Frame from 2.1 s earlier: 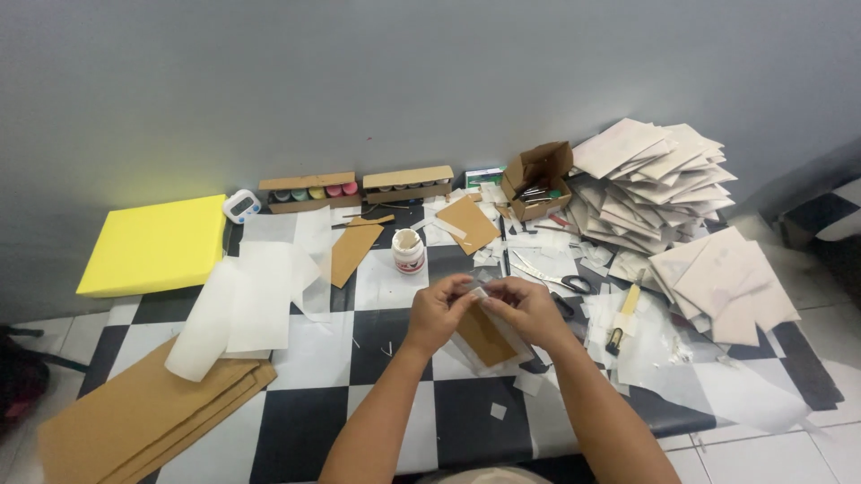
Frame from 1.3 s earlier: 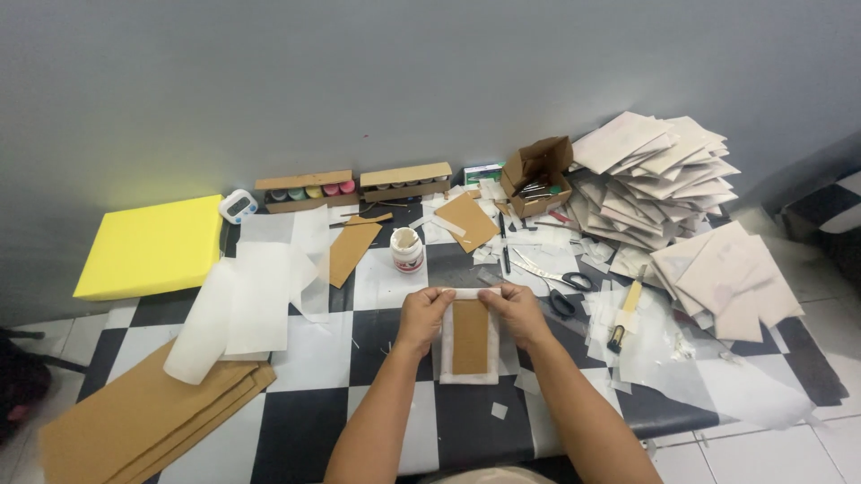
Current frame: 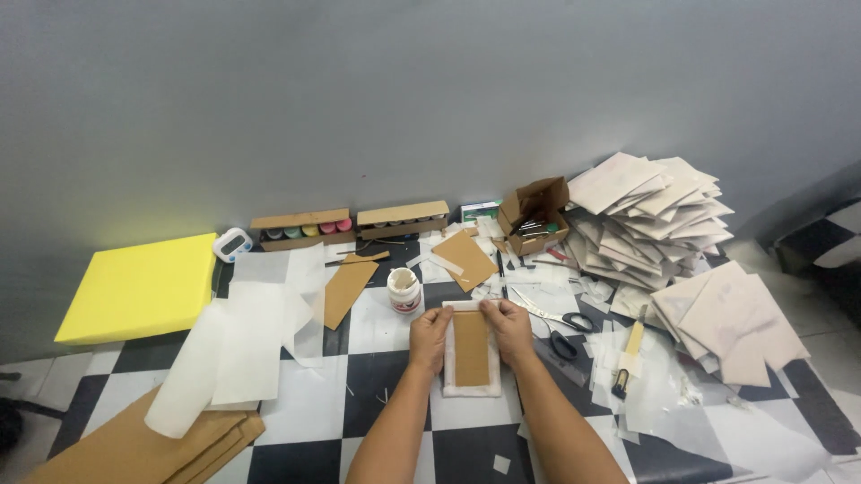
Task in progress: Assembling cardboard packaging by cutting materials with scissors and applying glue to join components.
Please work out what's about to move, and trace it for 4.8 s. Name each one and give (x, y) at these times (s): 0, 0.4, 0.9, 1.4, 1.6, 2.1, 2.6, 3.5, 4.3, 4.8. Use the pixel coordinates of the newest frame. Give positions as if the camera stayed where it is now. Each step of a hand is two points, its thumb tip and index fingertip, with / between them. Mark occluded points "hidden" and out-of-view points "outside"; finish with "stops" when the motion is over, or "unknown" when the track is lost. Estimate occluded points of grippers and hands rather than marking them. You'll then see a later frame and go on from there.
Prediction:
cardboard panel wrapped in white paper: (471, 348) (467, 355) (471, 353) (469, 351) (475, 351) (473, 349) (467, 333) (482, 301) (495, 353) (498, 350)
left hand: (452, 307)/(453, 312) (456, 311)/(458, 316) (447, 301)/(450, 306) (444, 299)/(448, 305) (445, 301)/(449, 304) (449, 303)/(450, 313) (430, 293)/(439, 295) (456, 306)/(459, 301) (467, 325)/(462, 314) (424, 301)/(398, 280)
right hand: (482, 302)/(483, 309) (475, 304)/(475, 312) (482, 295)/(481, 306) (482, 296)/(480, 307) (483, 292)/(481, 304) (489, 289)/(486, 302) (490, 288)/(481, 295) (502, 292)/(513, 282) (476, 300)/(467, 280) (422, 273)/(424, 284)

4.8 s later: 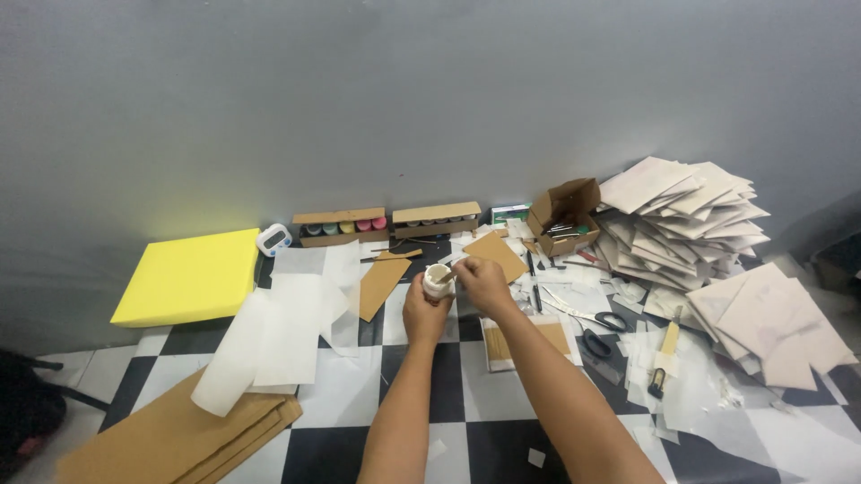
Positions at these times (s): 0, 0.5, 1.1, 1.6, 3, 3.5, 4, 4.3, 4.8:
cardboard panel wrapped in white paper: (530, 343) (530, 343) (521, 336) (522, 334) (527, 337) (529, 373) (515, 375) (513, 374) (477, 343)
wooden glue spreader stick: (449, 274) (505, 297) (517, 350) (513, 353) (589, 292) (571, 296) (556, 305) (526, 319) (516, 313)
left hand: (453, 295)/(427, 275) (433, 312)/(428, 305) (474, 332)/(474, 315) (471, 334)/(473, 317) (559, 351)/(538, 322) (536, 364)/(524, 359) (534, 375)/(514, 379) (535, 397)/(507, 353) (498, 339)/(470, 315)
right hand: (452, 266)/(453, 277) (534, 282)/(530, 285) (538, 346)/(533, 340) (534, 359)/(527, 350) (607, 318)/(607, 303) (593, 308)/(597, 301) (575, 318)/(577, 313) (548, 325)/(547, 320) (537, 324)/(537, 318)

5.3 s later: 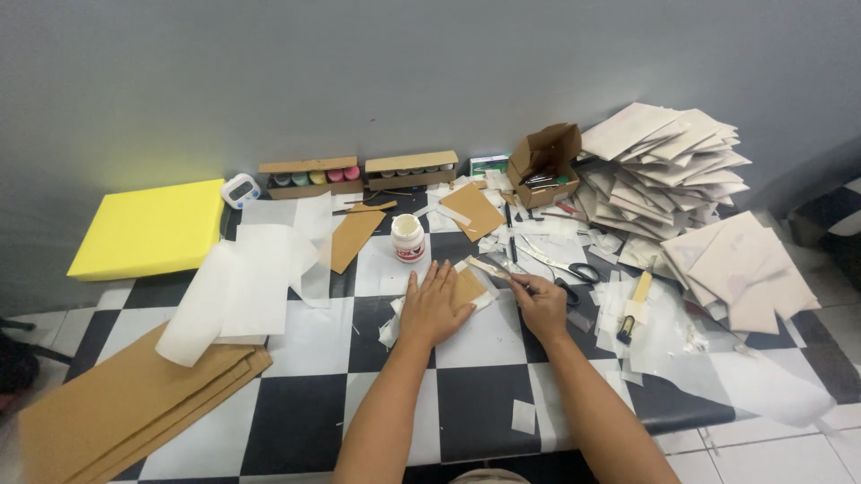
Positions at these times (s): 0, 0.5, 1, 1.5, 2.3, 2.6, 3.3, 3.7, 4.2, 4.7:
wooden glue spreader stick: (494, 270) (489, 274) (490, 278) (488, 276) (486, 277) (503, 247) (421, 226) (404, 205) stops
left hand: (474, 305)/(454, 272) (474, 303)/(458, 270) (474, 303)/(458, 271) (474, 303)/(458, 270) (474, 303)/(458, 270) (474, 304)/(456, 267) (464, 322)/(457, 277) (471, 315)/(459, 276) stops
right hand: (514, 280)/(513, 275) (503, 286)/(503, 282) (498, 291)/(501, 291) (499, 291)/(499, 290) (498, 289)/(497, 287) (522, 263)/(519, 260) (430, 223)/(427, 220) (476, 222)/(473, 211) (497, 283)/(488, 267) (484, 291)/(470, 279)

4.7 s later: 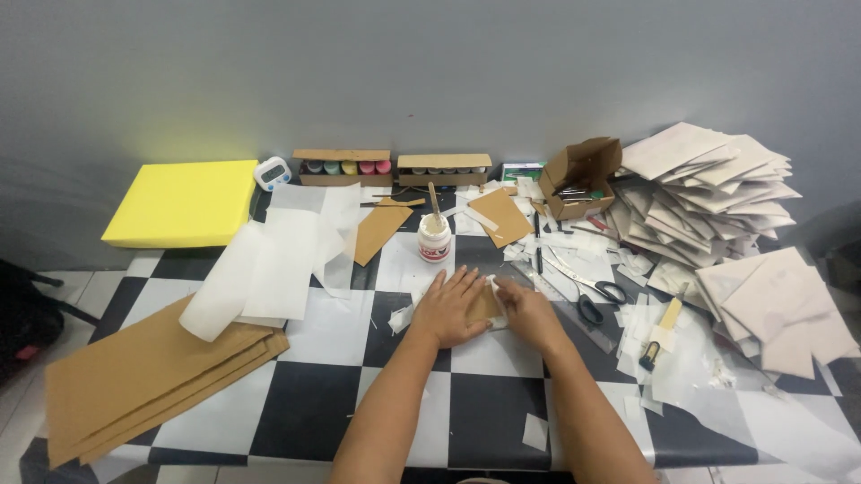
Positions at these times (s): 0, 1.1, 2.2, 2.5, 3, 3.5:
left hand: (489, 323)/(488, 280) (491, 324)/(492, 291) (492, 324)/(499, 297) stops
right hand: (507, 301)/(493, 286) (507, 290)/(490, 284) (505, 312)/(506, 304) (505, 320)/(513, 309) (506, 316)/(517, 311) (503, 326)/(517, 314)

